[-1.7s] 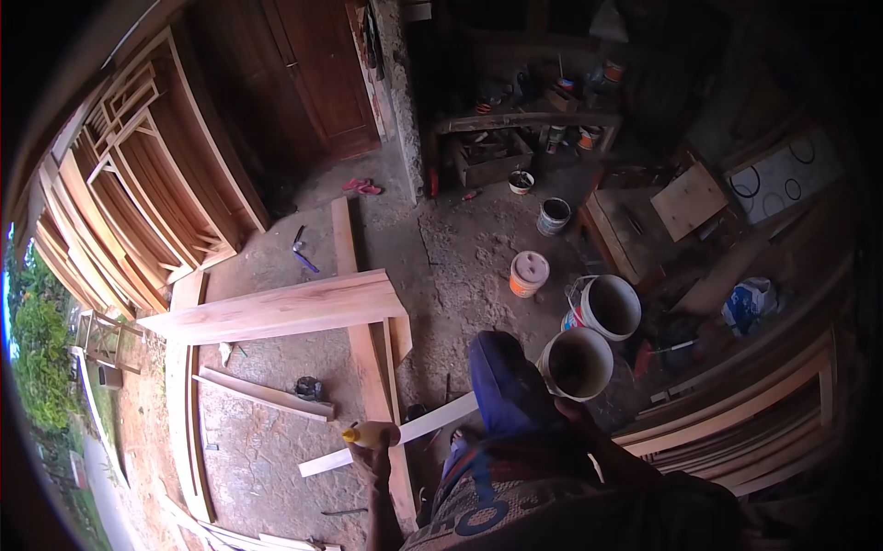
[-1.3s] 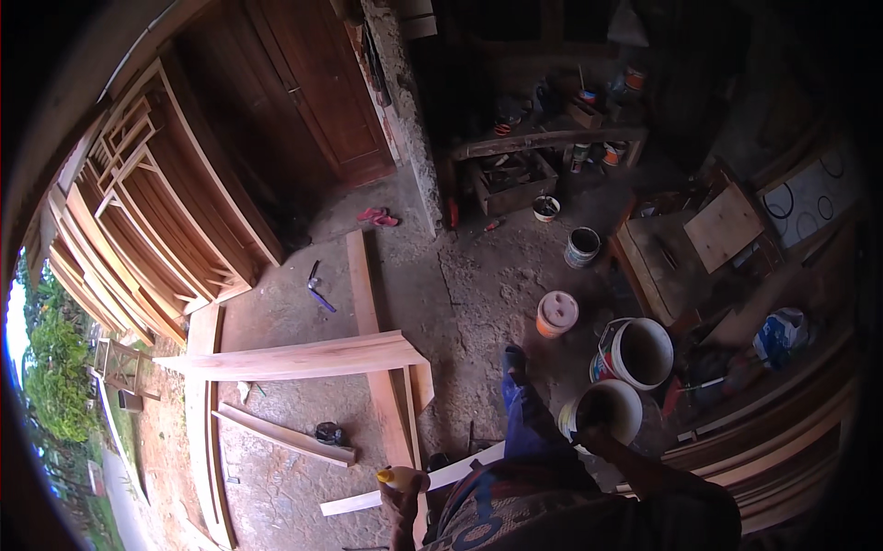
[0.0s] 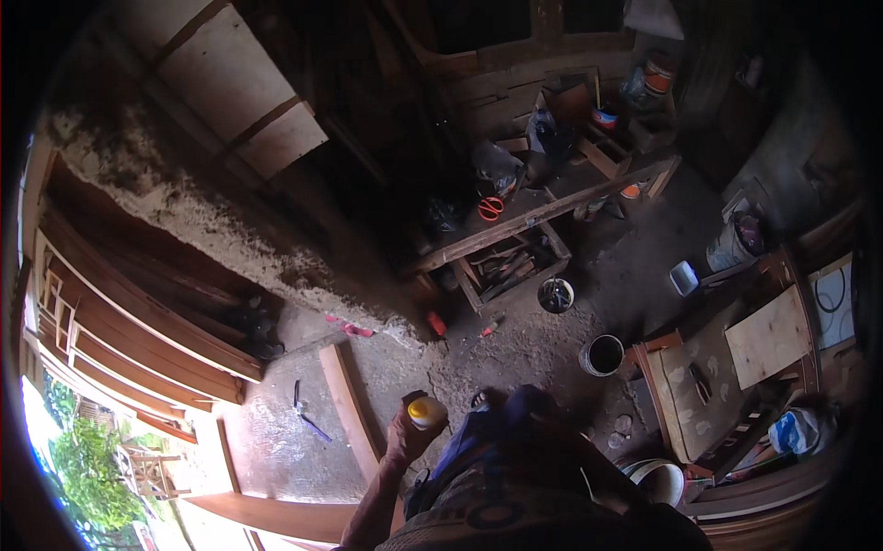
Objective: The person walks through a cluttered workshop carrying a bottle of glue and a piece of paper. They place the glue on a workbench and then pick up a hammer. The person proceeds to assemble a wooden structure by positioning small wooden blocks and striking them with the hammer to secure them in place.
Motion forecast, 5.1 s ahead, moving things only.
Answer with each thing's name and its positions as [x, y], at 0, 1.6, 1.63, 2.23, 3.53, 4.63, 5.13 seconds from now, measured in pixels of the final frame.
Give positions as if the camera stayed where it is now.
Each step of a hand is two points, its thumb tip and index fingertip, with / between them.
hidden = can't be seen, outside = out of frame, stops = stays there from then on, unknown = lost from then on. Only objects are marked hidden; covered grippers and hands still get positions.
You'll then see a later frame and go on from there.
glue bottle with yellow nozzle: [425, 413] [543, 427] [547, 427] [591, 425] [586, 514] outside outside
left hand: [447, 422]/[421, 397] [546, 406]/[527, 438] [549, 406]/[533, 441] [581, 410]/[588, 440] [571, 510]/[582, 523] outside outside
right hand: [534, 419]/[538, 400] [535, 326]/[528, 330] [532, 325]/[525, 329] [481, 348]/[476, 350] [484, 485]/[480, 480] outside outside

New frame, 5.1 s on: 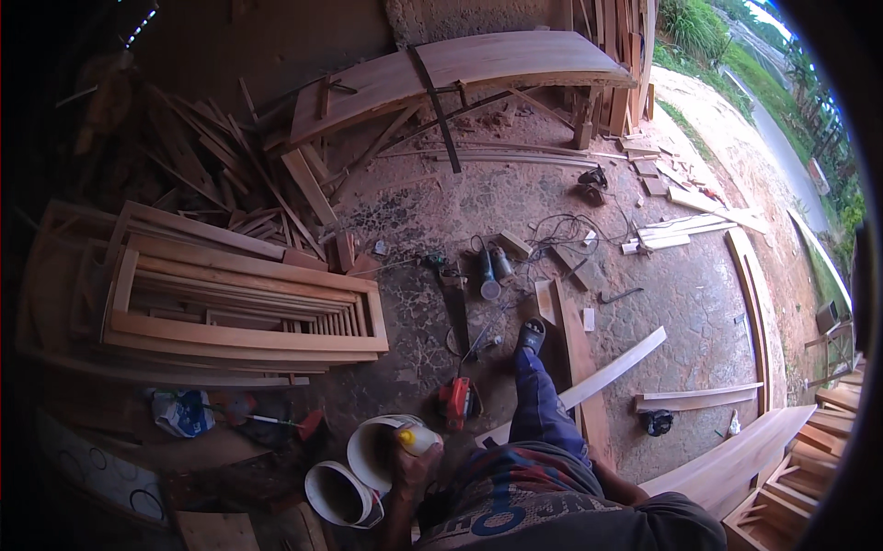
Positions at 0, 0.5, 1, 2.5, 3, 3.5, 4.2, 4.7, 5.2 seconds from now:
glue bottle with yellow nozzle: [417, 439] [489, 232] [520, 157] [482, 158] [480, 160] [479, 157] [495, 140] [508, 126] [480, 67]
small yellow bottle cap: hidden hidden hidden hidden [462, 141] hidden hidden hidden [467, 46]
left hand: [442, 447]/[419, 427] [508, 240]/[482, 220] [536, 166]/[519, 149] [489, 158]/[474, 156] [486, 156]/[473, 161] [486, 152]/[472, 156] [491, 153]/[477, 155] [515, 120]/[501, 125] [488, 66]/[468, 64]
right hand: [558, 431]/[558, 428] [610, 331]/[607, 335] [600, 278]/[598, 283] [481, 152]/[478, 151] [466, 144]/[460, 139] [461, 153]/[462, 152] [469, 150]/[468, 149] [509, 148]/[510, 150] [470, 46]/[467, 45]

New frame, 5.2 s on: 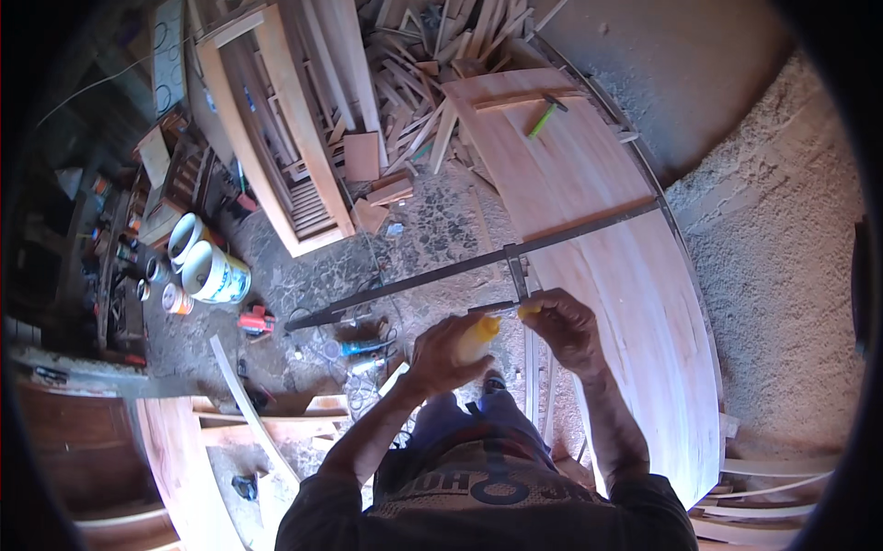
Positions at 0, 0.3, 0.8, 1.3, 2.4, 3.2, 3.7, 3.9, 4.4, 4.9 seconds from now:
glue bottle with yellow nozzle: [473, 342] [489, 349] [492, 375] [471, 403] [484, 410] [509, 382] [524, 364] [546, 352] [439, 355] [278, 382]
small yellow bottle cap: [526, 311] [521, 330] [526, 357] hidden hidden hidden [538, 343] [547, 316] [422, 295] [241, 340]
left hand: [487, 358]/[479, 316] [496, 367]/[496, 322] [502, 398]/[500, 352] [483, 422]/[489, 386] [486, 434]/[501, 402] [494, 414]/[509, 397] [534, 386]/[538, 366] [571, 375]/[541, 342] [414, 448]/[388, 436] [418, 517]/[425, 515]
right hand: [528, 318]/[529, 310] [536, 326]/[531, 321] [530, 366]/[523, 355] [503, 401]/[518, 384] [534, 422]/[538, 411] [529, 399]/[532, 394] [545, 377]/[548, 361] [536, 408]/[537, 361] [440, 391]/[430, 350] [290, 408]/[277, 369]

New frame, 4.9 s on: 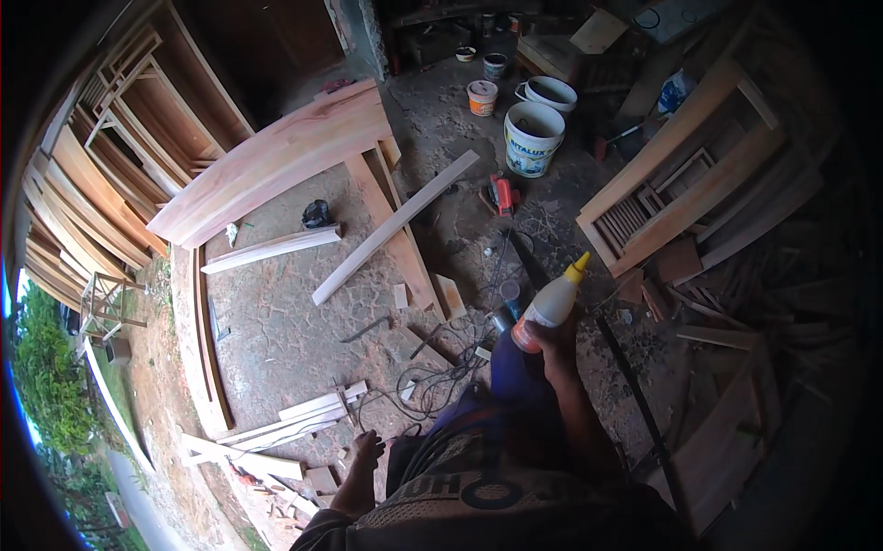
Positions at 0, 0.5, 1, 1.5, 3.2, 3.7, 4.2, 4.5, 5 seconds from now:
glue bottle with yellow nozzle: [550, 306] [511, 179] [481, 91] [481, 72] outside outside [378, 8] hidden hidden
small yellow bottle cap: [585, 256] [526, 145] [494, 70] [497, 57] outside outside [381, 5] hidden hidden
left hand: [374, 430]/[374, 432] [398, 378]/[396, 382] [354, 254]/[352, 263] [378, 131]/[378, 137] outside outside outside stops
right hand: [531, 328]/[558, 298] [499, 191]/[512, 181] [478, 96]/[480, 95] [478, 75]/[483, 74] outside outside [377, 6]/[379, 6] [363, 11]/[363, 10] [364, 4]/[362, 2]

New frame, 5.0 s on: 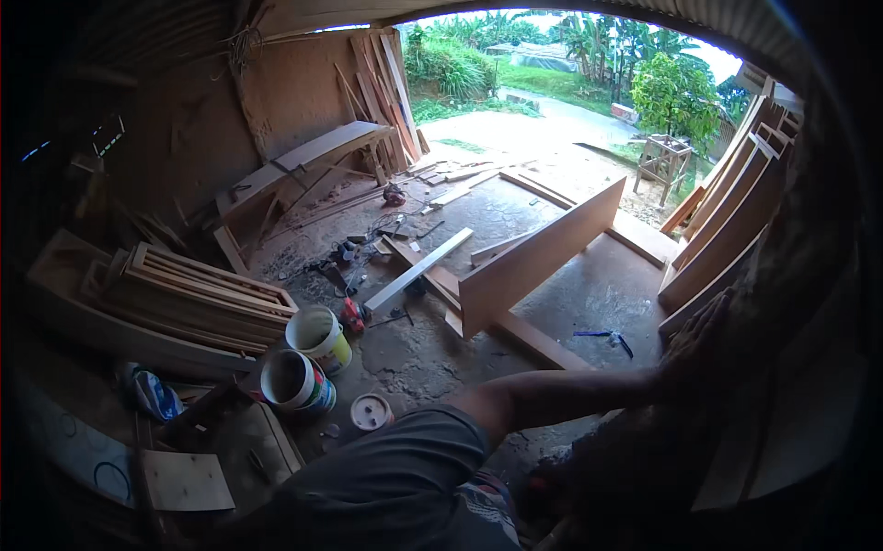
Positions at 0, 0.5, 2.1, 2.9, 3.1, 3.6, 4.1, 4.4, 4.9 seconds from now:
left hand: [723, 378]/[723, 300] [724, 369]/[730, 312] [346, 339]/[348, 343] [361, 266]/[363, 270] [365, 289]/[367, 293] [405, 240]/[403, 246] [419, 271]/[422, 274] [432, 273]/[436, 274] [406, 272]/[409, 272]
right hand: [649, 507]/[659, 513] [565, 485]/[568, 486] [426, 285]/[430, 289] [473, 267]/[479, 272] [487, 274]/[492, 278] [484, 204]/[488, 209] [472, 210]/[473, 216] [472, 207]/[473, 212] [422, 213]/[423, 218]

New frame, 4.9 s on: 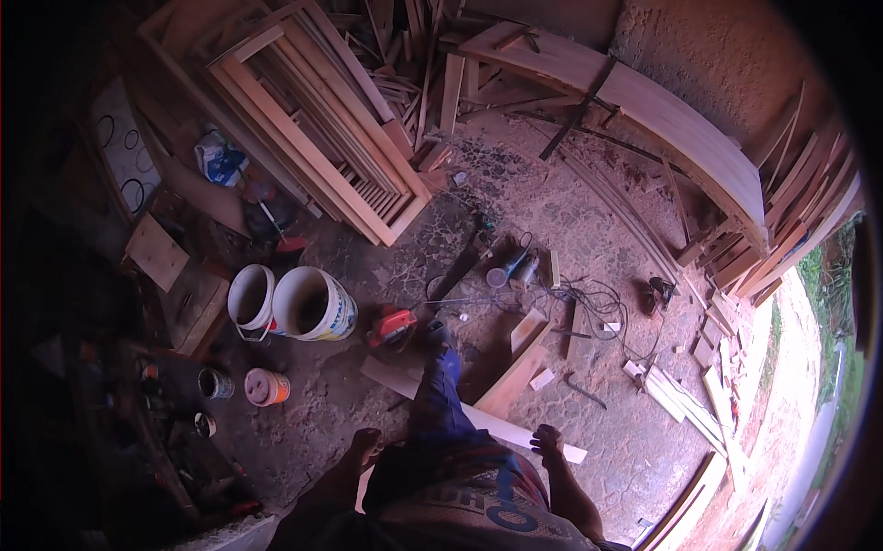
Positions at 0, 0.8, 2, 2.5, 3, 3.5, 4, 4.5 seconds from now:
hammer with green handle: [531, 41] [531, 41] [531, 41] [536, 41] [499, 38] [493, 38] [489, 41] [494, 46]
left hand: [380, 432]/[383, 435] [360, 282]/[363, 283] [466, 76]/[482, 80] [467, 66]/[480, 68] [468, 62]/[481, 67] [469, 62]/[481, 66] [471, 67]/[481, 65] [486, 73]/[488, 74]
right hand: [538, 429]/[540, 425] [490, 228]/[491, 229] [538, 59]/[541, 56] [543, 54]/[546, 55] [510, 50]/[510, 50] [507, 50]/[498, 43] [504, 52]/[495, 46] [510, 57]/[500, 52]

